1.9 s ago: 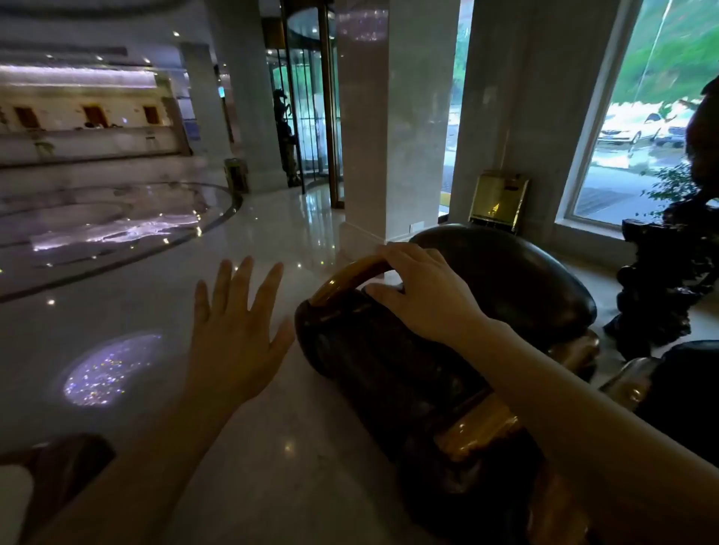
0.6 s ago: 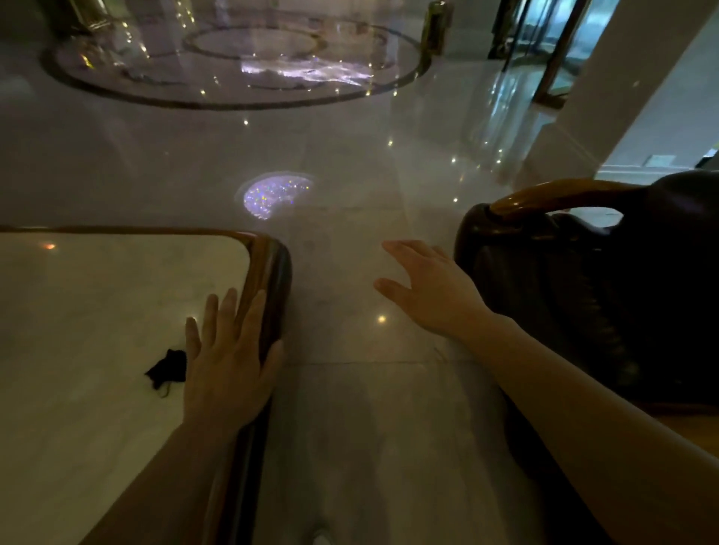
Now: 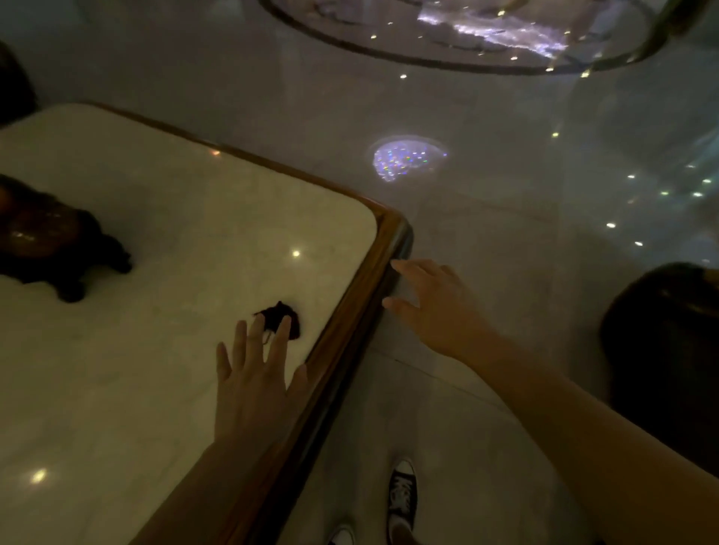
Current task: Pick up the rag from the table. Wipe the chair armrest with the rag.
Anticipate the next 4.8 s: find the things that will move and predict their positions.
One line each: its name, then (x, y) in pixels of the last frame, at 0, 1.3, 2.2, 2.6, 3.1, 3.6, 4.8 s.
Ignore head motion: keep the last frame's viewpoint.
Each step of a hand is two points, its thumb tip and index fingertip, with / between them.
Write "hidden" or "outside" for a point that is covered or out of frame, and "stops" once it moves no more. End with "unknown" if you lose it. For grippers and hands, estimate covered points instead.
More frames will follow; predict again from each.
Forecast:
small black rag: (277, 321) (269, 321) (314, 298) (382, 306) (542, 392) outside outside
left hand: (303, 361)/(282, 317) (270, 357)/(246, 346) (276, 332)/(256, 316) (323, 324)/(310, 296) (472, 379)/(453, 332) outside/(716, 471) outside
right hand: (385, 294)/(394, 255) (273, 332)/(266, 314) (315, 305)/(313, 288) (381, 315)/(382, 293) (538, 402)/(546, 377) outside outside

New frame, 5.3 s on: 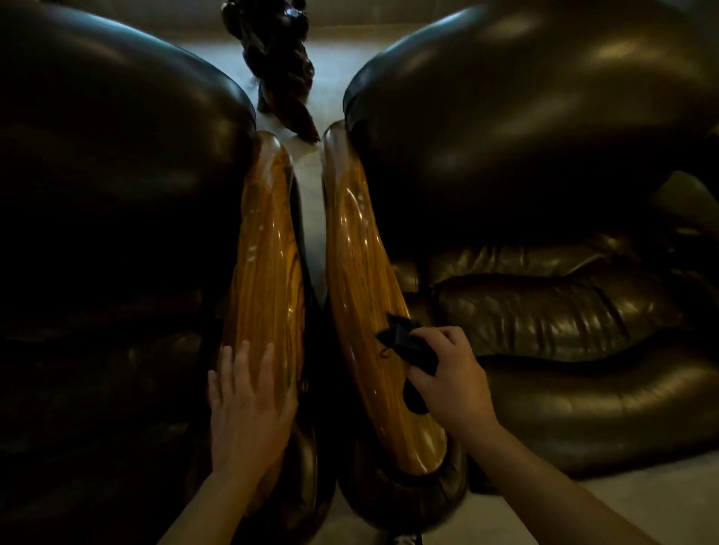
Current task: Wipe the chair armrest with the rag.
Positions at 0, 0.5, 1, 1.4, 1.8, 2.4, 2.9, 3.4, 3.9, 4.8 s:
small black rag: (413, 351) (362, 295) (361, 250) (353, 242) (349, 246) (344, 229) (350, 208) (344, 219) (338, 204) (336, 197)
left hand: (292, 388)/(265, 344) (291, 325)/(270, 291) (286, 325)/(272, 294) (290, 303)/(273, 283) (287, 302)/(274, 284) stops
right hand: (409, 363)/(410, 330) (355, 308)/(361, 280) (358, 254)/(368, 232) (354, 248)/(362, 227) (350, 254)/(354, 235) (332, 242)/(343, 221) (344, 213)/(360, 196) (333, 234)/(341, 214) (329, 218)/(339, 196) (321, 215)/(326, 189)

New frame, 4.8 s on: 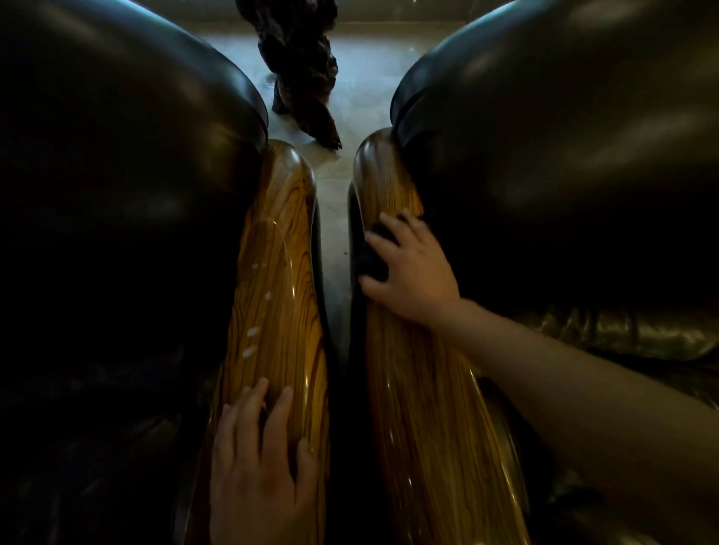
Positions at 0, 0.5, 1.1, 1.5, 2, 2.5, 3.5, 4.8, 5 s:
small black rag: (383, 247) (398, 312) (425, 433) (423, 371) outside outside (258, 475) (243, 447) (251, 382)
left hand: (301, 434)/(283, 387) (299, 438)/(281, 389) (303, 441)/(283, 391) (303, 438)/(283, 391) outside/(260, 482) outside/(255, 488) (252, 535)/(233, 479) (249, 538)/(239, 481) (250, 537)/(241, 480)
right hand: (361, 275)/(368, 232) (363, 370)/(366, 311) (387, 496)/(401, 410) (396, 399)/(418, 341) outside/(476, 540) outside (237, 499)/(242, 438) (244, 481)/(223, 445) (249, 405)/(243, 363)

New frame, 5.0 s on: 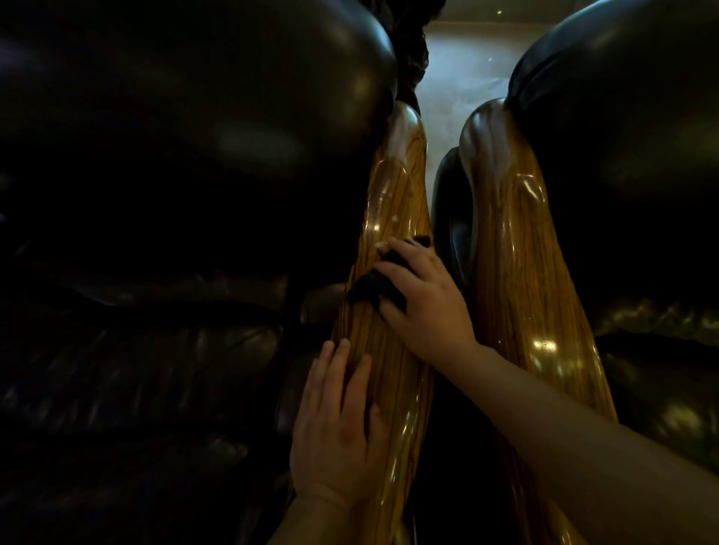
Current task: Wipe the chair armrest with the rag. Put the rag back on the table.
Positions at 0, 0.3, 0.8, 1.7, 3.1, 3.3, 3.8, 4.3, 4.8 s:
small black rag: (383, 280) (394, 267) (377, 250) (378, 183) (377, 244) (374, 306) outside outside hidden
left hand: (371, 405)/(364, 360) (372, 405)/(365, 359) (372, 402)/(364, 356) (375, 405)/(365, 358) (374, 399)/(364, 358) (346, 408)/(333, 367) outside outside unknown
right hand: (380, 297)/(377, 264) (394, 280)/(397, 246) (365, 269)/(358, 245) (368, 194)/(382, 158) (355, 269)/(350, 242) (353, 336)/(349, 299) outside outside unknown

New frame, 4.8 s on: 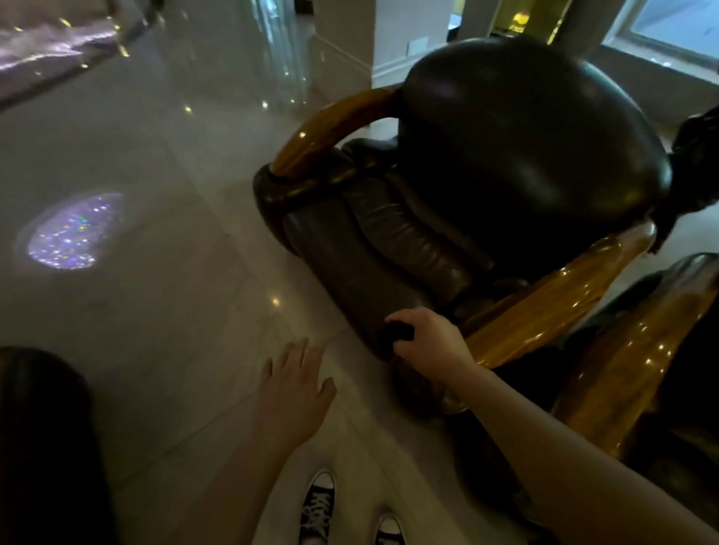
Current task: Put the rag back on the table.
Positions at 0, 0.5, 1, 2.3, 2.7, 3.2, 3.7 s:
small black rag: (397, 334) (335, 351) (198, 419) outside outside outside outside
left hand: (332, 374)/(321, 334) (259, 421)/(235, 373) (75, 544)/(50, 480) outside outside outside outside
right hand: (392, 342)/(384, 316) (333, 360)/(321, 335) (197, 428)/(184, 405) outside outside outside outside

